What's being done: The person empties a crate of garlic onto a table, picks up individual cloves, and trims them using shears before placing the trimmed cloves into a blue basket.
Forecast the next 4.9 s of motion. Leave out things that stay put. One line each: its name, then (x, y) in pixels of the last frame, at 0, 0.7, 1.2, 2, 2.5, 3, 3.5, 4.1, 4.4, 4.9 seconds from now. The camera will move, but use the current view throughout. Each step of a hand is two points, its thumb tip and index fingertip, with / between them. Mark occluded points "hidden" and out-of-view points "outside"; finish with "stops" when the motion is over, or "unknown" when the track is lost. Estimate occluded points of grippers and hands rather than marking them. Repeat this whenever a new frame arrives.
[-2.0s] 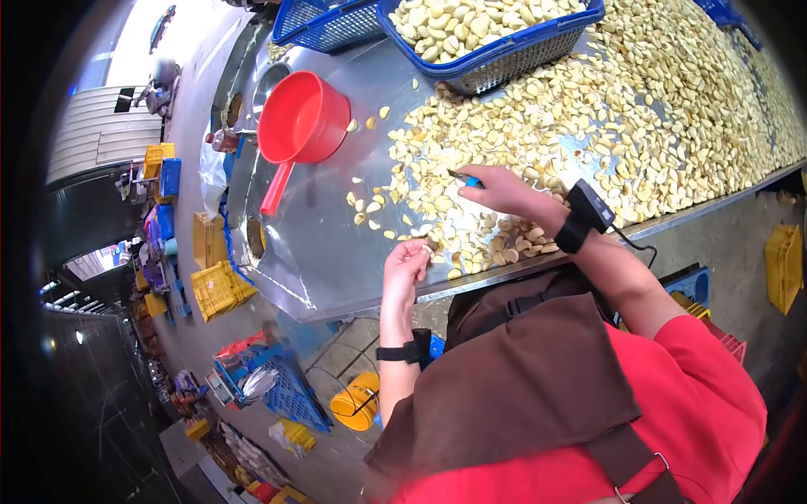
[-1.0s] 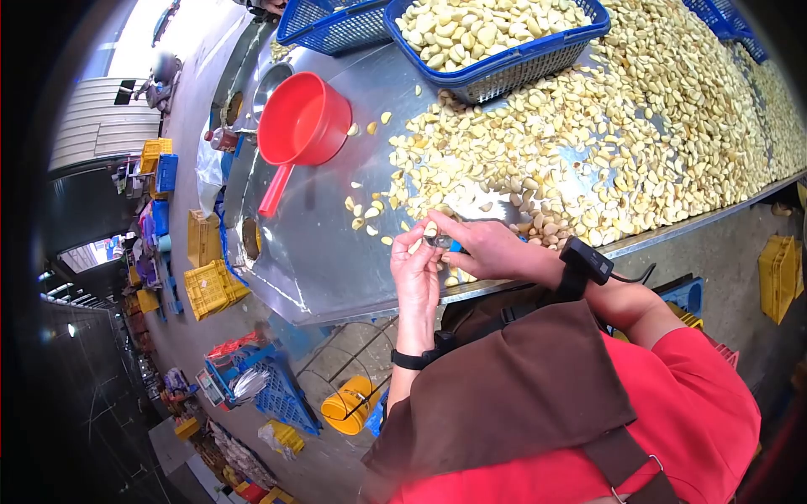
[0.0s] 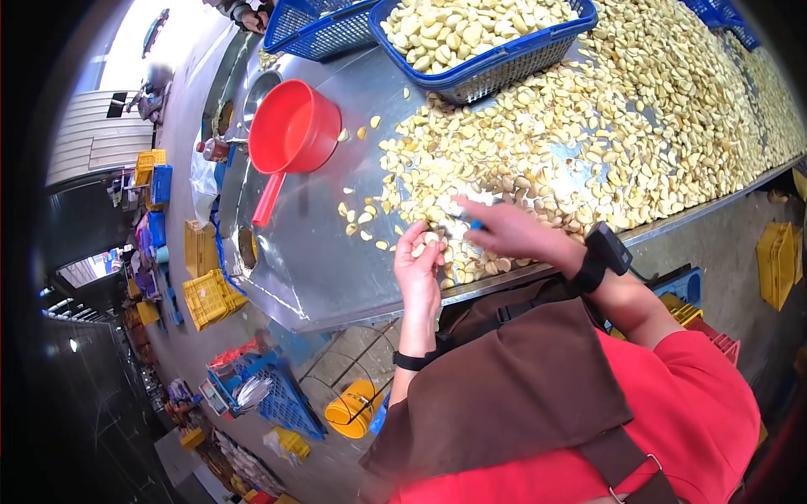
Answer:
blue-handled shears: (474, 224) (497, 193) (492, 200) (486, 192) (469, 195) (477, 222) (466, 230) (557, 153) (581, 159) (567, 119)
peeled garlic clove: (431, 238) (410, 265) hidden hidden hidden hidden hidden hidden hidden hidden
peeled garlic clove: hidden hidden hidden hidden (439, 251) (446, 234) (444, 219) (411, 89) hidden hidden
left hand: (431, 241)/(421, 225) (408, 250)/(411, 244) (436, 240)/(432, 231) (445, 231)/(445, 224) (440, 252)/(443, 247) (453, 243)/(442, 236) (442, 228)/(435, 219) (406, 95)/(407, 78) (444, 27)/(443, 11) (507, 190)/(516, 178)
right hand: (470, 230)/(457, 195) (494, 201)/(477, 174) (489, 205)/(487, 195) (479, 203)/(477, 189) (466, 207)/(466, 193) (472, 234)/(461, 204) (463, 242)/(447, 205) (544, 155)/(539, 121) (574, 161)/(569, 125) (567, 131)/(569, 111)

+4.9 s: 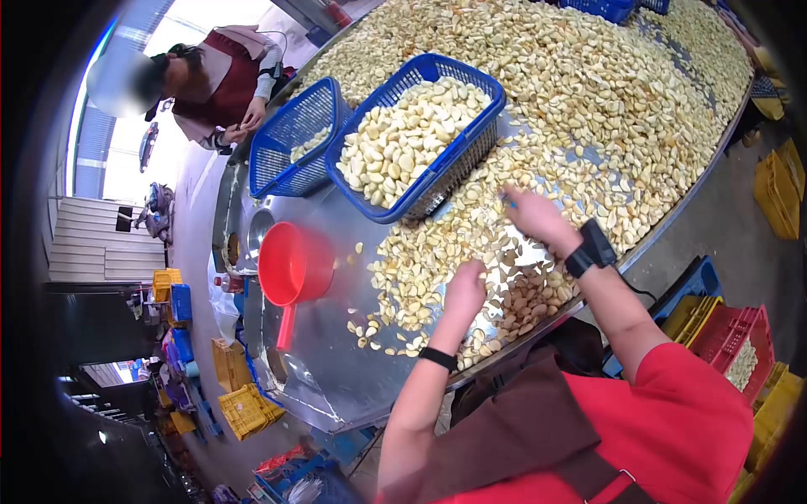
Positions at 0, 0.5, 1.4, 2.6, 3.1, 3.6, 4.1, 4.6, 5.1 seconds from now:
blue-handled shears: (509, 202) (463, 279) (485, 265) (479, 259) (490, 271) (513, 266) (486, 292) (451, 316) (451, 310)
peeled garlic clove: hidden (425, 278) (448, 277) (421, 287) hidden hidden hidden hidden hidden
left hand: (477, 282)/(482, 270) (422, 288)/(418, 279) (445, 282)/(432, 274) (422, 291)/(424, 280) (421, 306)/(422, 294) (461, 298)/(461, 295) (437, 309)/(439, 298) (427, 313)/(427, 302) (427, 308)/(425, 300)
right hand: (512, 213)/(510, 192) (459, 290)/(448, 260) (476, 272)/(464, 249) (483, 269)/(488, 257) (493, 282)/(498, 270) (512, 280)/(519, 269) (485, 304)/(487, 288) (446, 328)/(434, 293) (445, 321)/(433, 291)

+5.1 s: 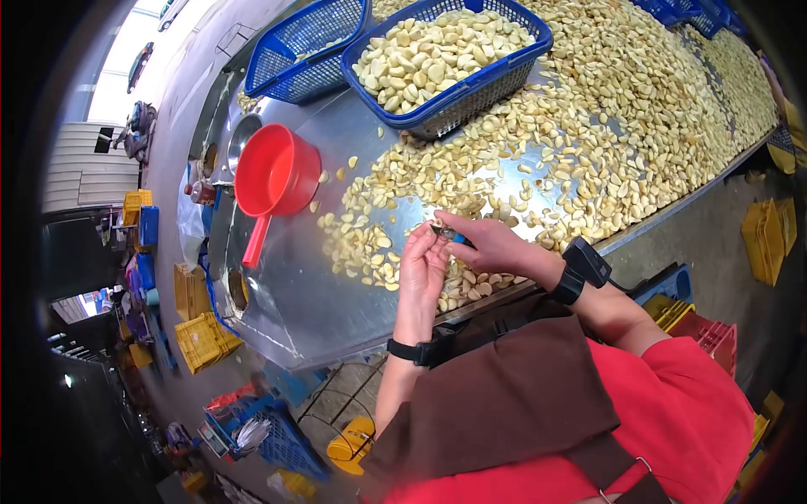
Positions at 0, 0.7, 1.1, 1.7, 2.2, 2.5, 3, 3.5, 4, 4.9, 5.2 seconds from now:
blue-handled shears: (456, 237) (456, 247) (445, 224) (434, 241) (437, 241) (441, 238) (499, 218) (558, 226) (614, 194) (570, 175) (581, 155)
peeled garlic clove: hidden (377, 237) (390, 228) (413, 224) (415, 226) (418, 226) (420, 191) hidden hidden hidden hidden
left hand: (428, 232)/(426, 223) (379, 239)/(377, 232) (381, 235)/(384, 221) (406, 234)/(403, 224) (407, 238)/(403, 230) (412, 236)/(408, 228) (413, 192)/(414, 177) (525, 141)/(527, 133) (548, 158)/(549, 152) (544, 163)/(536, 150) (550, 152)/(542, 139)
right hand: (449, 248)/(439, 213) (458, 251)/(445, 231) (439, 235)/(435, 212) (424, 251)/(418, 208) (427, 252)/(414, 215) (431, 245)/(417, 212) (492, 227)/(475, 193) (562, 234)/(556, 201) (625, 201)/(624, 197) (565, 182)/(556, 155) (577, 153)/(562, 139)

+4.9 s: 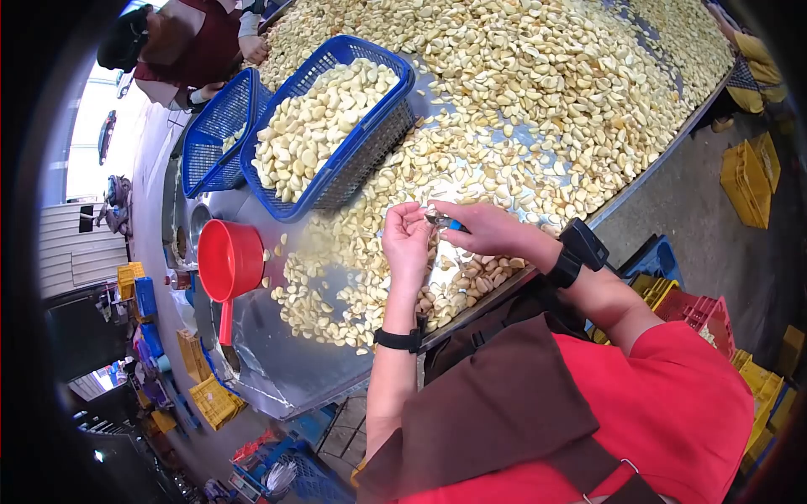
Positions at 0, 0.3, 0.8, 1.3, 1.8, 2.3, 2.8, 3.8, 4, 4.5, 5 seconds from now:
blue-handled shears: (453, 224) (470, 193) (511, 174) (493, 203) (479, 220) (446, 231) (414, 277) (428, 241) (415, 277) (407, 194) (419, 234)
peeled garlic clove: hidden hidden hidden hidden hidden (405, 278) (389, 268) hidden hidden hidden hidden
left hand: (427, 217)/(417, 205) (425, 208)/(415, 195) (433, 209)/(429, 202) (364, 285)/(353, 275) (366, 286)/(367, 279) (409, 283)/(404, 274) (383, 278)/(384, 262) (340, 283)/(333, 281) (344, 290)/(338, 283) (357, 294)/(355, 290) (361, 290)/(356, 290)
right hand: (445, 235)/(435, 206) (460, 196)/(449, 180) (506, 184)/(497, 153) (490, 213)/(491, 200) (476, 234)/(480, 226) (450, 247)/(450, 237) (412, 287)/(386, 258) (441, 247)/(428, 225) (419, 279)/(405, 261) (410, 201)/(406, 179) (419, 244)/(411, 218)

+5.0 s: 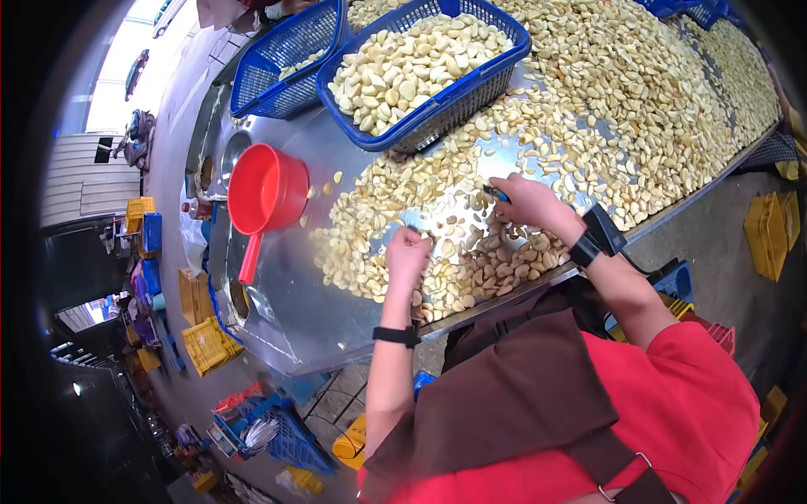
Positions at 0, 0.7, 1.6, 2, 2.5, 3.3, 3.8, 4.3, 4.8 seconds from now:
blue-handled shears: (501, 195) (449, 231) (486, 194) (527, 104) (468, 198) (474, 202) (496, 185) (478, 202) (554, 159)
peeled garlic clove: (425, 236) (427, 214) hidden hidden hidden hidden hidden hidden hidden
peeled garlic clove: hidden hidden hidden hidden (426, 182) (451, 188) (458, 174) (458, 187) (432, 111)
left hand: (424, 242)/(419, 241) (420, 225)/(418, 215) (410, 116)/(406, 95) (484, 142)/(487, 140) (419, 186)/(420, 172) (447, 196)/(442, 183) (454, 180)/(450, 169) (453, 194)/(446, 184) (432, 118)/(430, 103)
right hand: (500, 205)/(495, 178) (441, 240)/(431, 202) (484, 199)/(469, 170) (527, 117)/(530, 99) (468, 210)/(456, 183) (463, 207)/(456, 178) (486, 189)/(480, 160) (468, 206)/(461, 173) (541, 160)/(536, 133)

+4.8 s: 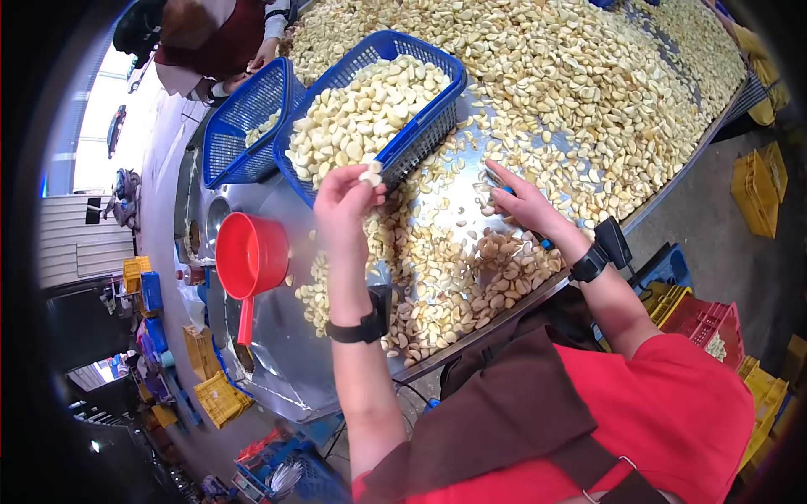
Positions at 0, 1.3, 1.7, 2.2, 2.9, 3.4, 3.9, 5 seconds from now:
blue-handled shears: (507, 192) (509, 217) (445, 234) (449, 234) (498, 205) (470, 249) (461, 220) (487, 205)
peeled garlic clove: hidden hidden hidden hidden hidden hidden (373, 245) (328, 175)
left hand: (372, 185)/(369, 170) (423, 218)/(421, 206) (417, 224)/(413, 215) (426, 229)/(415, 218) (341, 200)/(345, 202) (375, 231)/(375, 225) (368, 251)/(364, 237) (334, 188)/(325, 173)
right hand: (492, 196)/(486, 168) (510, 225)/(511, 209) (441, 241)/(436, 207) (444, 241)/(436, 205) (500, 208)/(484, 185) (480, 255)/(484, 236) (461, 221)/(456, 202) (477, 212)/(469, 184)

